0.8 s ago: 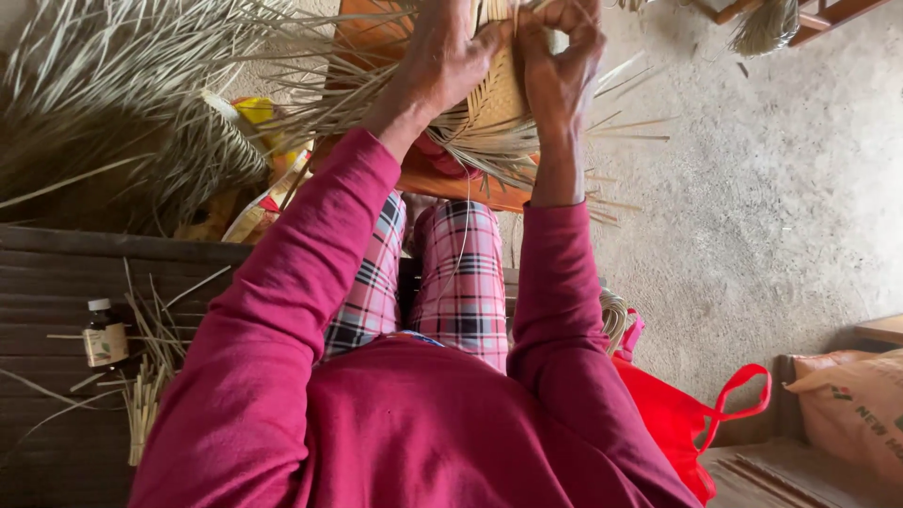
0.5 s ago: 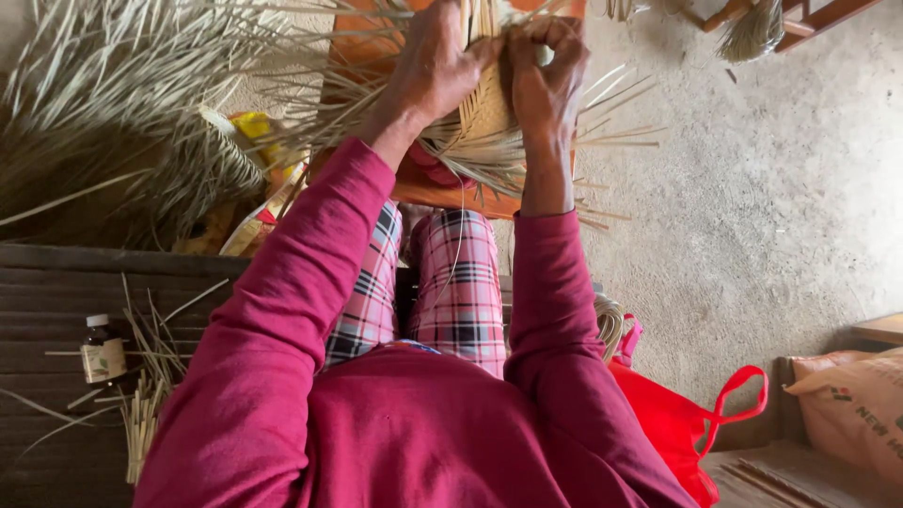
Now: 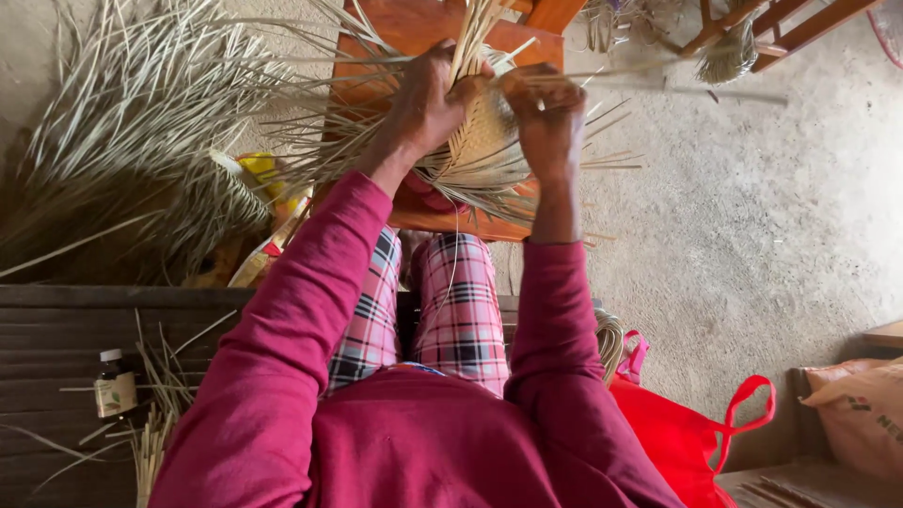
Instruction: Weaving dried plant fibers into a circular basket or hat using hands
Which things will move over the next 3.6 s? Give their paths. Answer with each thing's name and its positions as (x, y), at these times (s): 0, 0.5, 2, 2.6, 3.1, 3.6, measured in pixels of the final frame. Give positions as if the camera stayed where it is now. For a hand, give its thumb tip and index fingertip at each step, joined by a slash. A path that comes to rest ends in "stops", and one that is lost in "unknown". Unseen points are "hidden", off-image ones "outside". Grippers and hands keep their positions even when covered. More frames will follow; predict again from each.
partly woven straw basket: (481, 121) (479, 124) (478, 114) (491, 120) (491, 122) (534, 100)
left hand: (475, 82)/(486, 74) (476, 79)/(469, 46) (479, 74)/(465, 15) (491, 72)/(459, 51) (485, 71)/(470, 53) (491, 133)/(492, 88)
right hand: (495, 85)/(500, 86) (495, 48)/(492, 44) (482, 41)/(486, 40) (558, 96)/(521, 99) (556, 106)/(528, 94) (600, 111)/(626, 71)

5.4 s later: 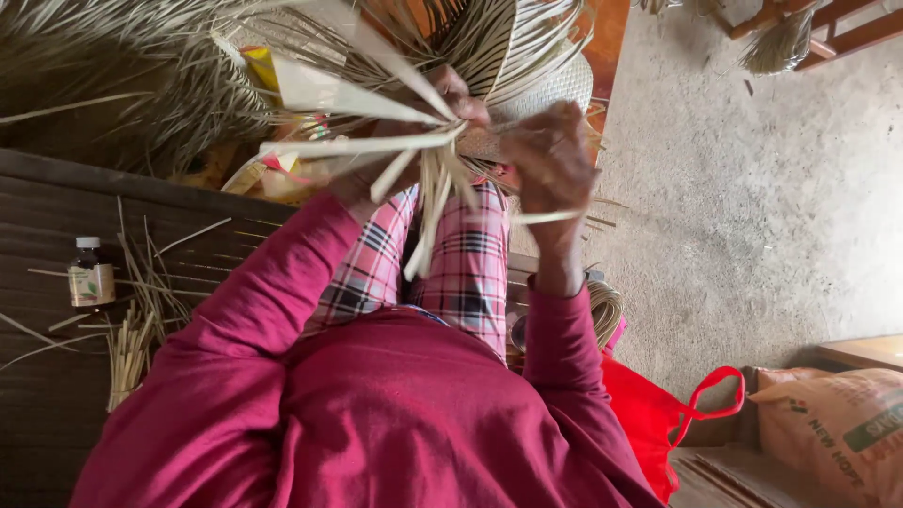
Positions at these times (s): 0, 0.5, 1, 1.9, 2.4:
left hand: (471, 104)/(450, 108) (464, 131)/(476, 121) (429, 85)/(460, 102) (487, 102)/(497, 91) (436, 101)/(468, 81)
right hand: (504, 139)/(502, 144) (484, 85)/(496, 92) (498, 109)/(510, 106) (497, 68)/(505, 75) (512, 90)/(525, 109)

